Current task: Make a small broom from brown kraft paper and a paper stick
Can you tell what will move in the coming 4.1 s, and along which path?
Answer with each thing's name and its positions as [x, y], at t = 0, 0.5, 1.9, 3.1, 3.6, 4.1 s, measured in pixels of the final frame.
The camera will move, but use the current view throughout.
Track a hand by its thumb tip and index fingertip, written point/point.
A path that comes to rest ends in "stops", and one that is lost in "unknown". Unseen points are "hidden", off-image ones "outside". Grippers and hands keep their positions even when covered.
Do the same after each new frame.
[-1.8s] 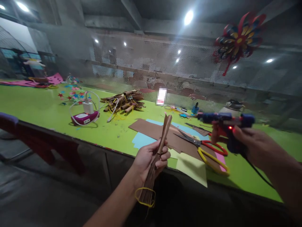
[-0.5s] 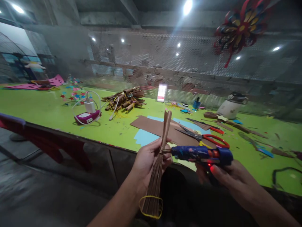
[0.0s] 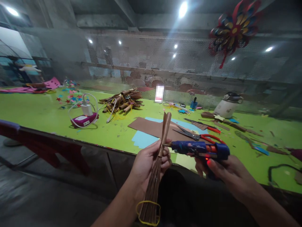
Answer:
brown paper broom: [158, 164] [159, 165] [163, 163] [167, 159] stops
blue hot glue gun: [204, 152] [203, 144] [208, 148] [213, 142] [214, 131] [216, 132]
left hand: [163, 143]/[170, 140] [166, 145]/[169, 146] [169, 148]/[178, 147] [171, 150]/[181, 147] [170, 152]/[179, 145] [173, 154]/[181, 148]
right hand: [207, 164]/[205, 179] [204, 153]/[203, 166] [211, 155]/[207, 165] [213, 149]/[211, 153] [215, 139]/[208, 143] [214, 140]/[212, 143]

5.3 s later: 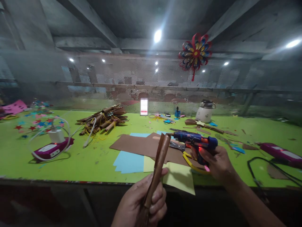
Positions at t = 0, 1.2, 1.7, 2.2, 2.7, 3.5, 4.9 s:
brown paper broom: [152, 187] [156, 185] [154, 190] [154, 195] [154, 198] [154, 200] [155, 194]
blue hot glue gun: [197, 143] [199, 153] [201, 161] [204, 176] [203, 175] [200, 160] [202, 167]
left hand: [157, 178]/[167, 171] [158, 179]/[169, 174] [158, 180]/[169, 174] [158, 179]/[167, 179] [159, 175]/[167, 176] [161, 176]/[169, 170] [160, 174]/[169, 170]
right hand: [199, 151]/[197, 157] [198, 162]/[198, 165] [202, 173]/[198, 174] [205, 187]/[197, 182] [202, 184]/[201, 186] [200, 172]/[196, 171] [201, 176]/[198, 181]

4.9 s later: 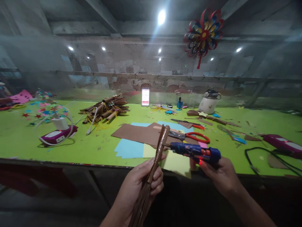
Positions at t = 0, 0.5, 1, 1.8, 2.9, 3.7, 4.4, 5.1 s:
brown paper broom: [151, 177] [151, 176] [150, 176] [146, 175] [134, 193] [127, 147] [134, 139] [135, 137]
blue hot glue gun: [198, 154] [193, 154] [196, 155] [205, 126] [213, 136] stops
yellow string: hidden hidden hidden hidden hidden [106, 160] [101, 173] [103, 164]
left hand: [156, 160]/[165, 156] [155, 161]/[164, 157] [155, 162]/[164, 160] [150, 165]/[159, 163] [144, 182]/[155, 179] [32, 171]/[26, 161] [132, 138]/[131, 141] [132, 134]/[128, 141]
right hand: [196, 163]/[193, 166] [193, 162]/[191, 163] [195, 162]/[192, 159] [205, 132]/[204, 124] [166, 156]/[157, 158] [147, 143]/[149, 145] [148, 140]/[152, 142] [146, 135]/[151, 141]

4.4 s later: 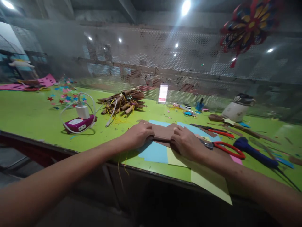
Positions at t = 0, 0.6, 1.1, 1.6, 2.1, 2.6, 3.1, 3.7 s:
brown paper broom: [156, 138] [157, 135] [155, 135] [154, 132] [155, 136] [158, 135] stops
yellow string: [122, 169] [124, 160] [125, 163] [123, 161] [124, 160] [123, 161] [127, 159] hidden
right hand: [172, 141]/[175, 144] [171, 136]/[175, 143] [162, 139]/[162, 141] [160, 138]/[160, 140] [176, 143]/[176, 143] [189, 140]/[186, 142] [161, 149]/[163, 141] [170, 156]/[169, 142]

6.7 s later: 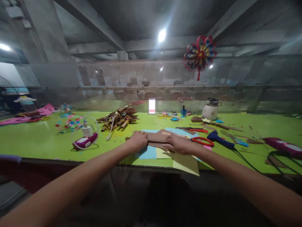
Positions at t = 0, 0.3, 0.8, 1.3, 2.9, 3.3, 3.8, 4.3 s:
brown paper broom: [151, 142] [150, 141] [144, 141] [144, 148] [135, 132] [127, 119] [107, 133] [110, 132]
yellow string: [124, 168] [124, 167] [133, 170] [147, 175] hidden [133, 179] [161, 190] hidden
left hand: [146, 143]/[146, 143] [144, 140]/[144, 141] [139, 143]/[145, 140] [150, 149]/[146, 155] [137, 138]/[138, 137] [130, 116]/[129, 117] [108, 128]/[108, 128] [114, 131]/[116, 128]
right hand: [163, 145]/[167, 149] [163, 143]/[165, 144] [161, 140]/[160, 143] [163, 147]/[168, 151] [178, 124]/[177, 124] [128, 143]/[124, 137] [169, 197]/[164, 205] unknown

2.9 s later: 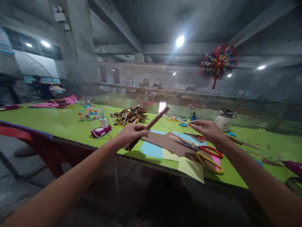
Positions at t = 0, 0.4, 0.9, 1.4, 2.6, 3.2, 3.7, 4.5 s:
brown paper broom: [147, 129] [144, 115] [123, 125] [129, 123] [163, 178] [173, 185] [170, 178] [156, 163]
yellow string: hidden [144, 166] [166, 183] hidden [217, 197] [225, 193] [222, 190] [226, 154]
left hand: [149, 134]/[149, 133] [147, 113]/[146, 114] [124, 121]/[125, 121] [133, 123]/[134, 122] [174, 194]/[167, 188] [174, 194]/[170, 208] [171, 175]/[174, 194] [160, 161]/[162, 172]
right hand: [189, 127]/[187, 127] [143, 135]/[139, 130] [174, 190]/[167, 197] unknown

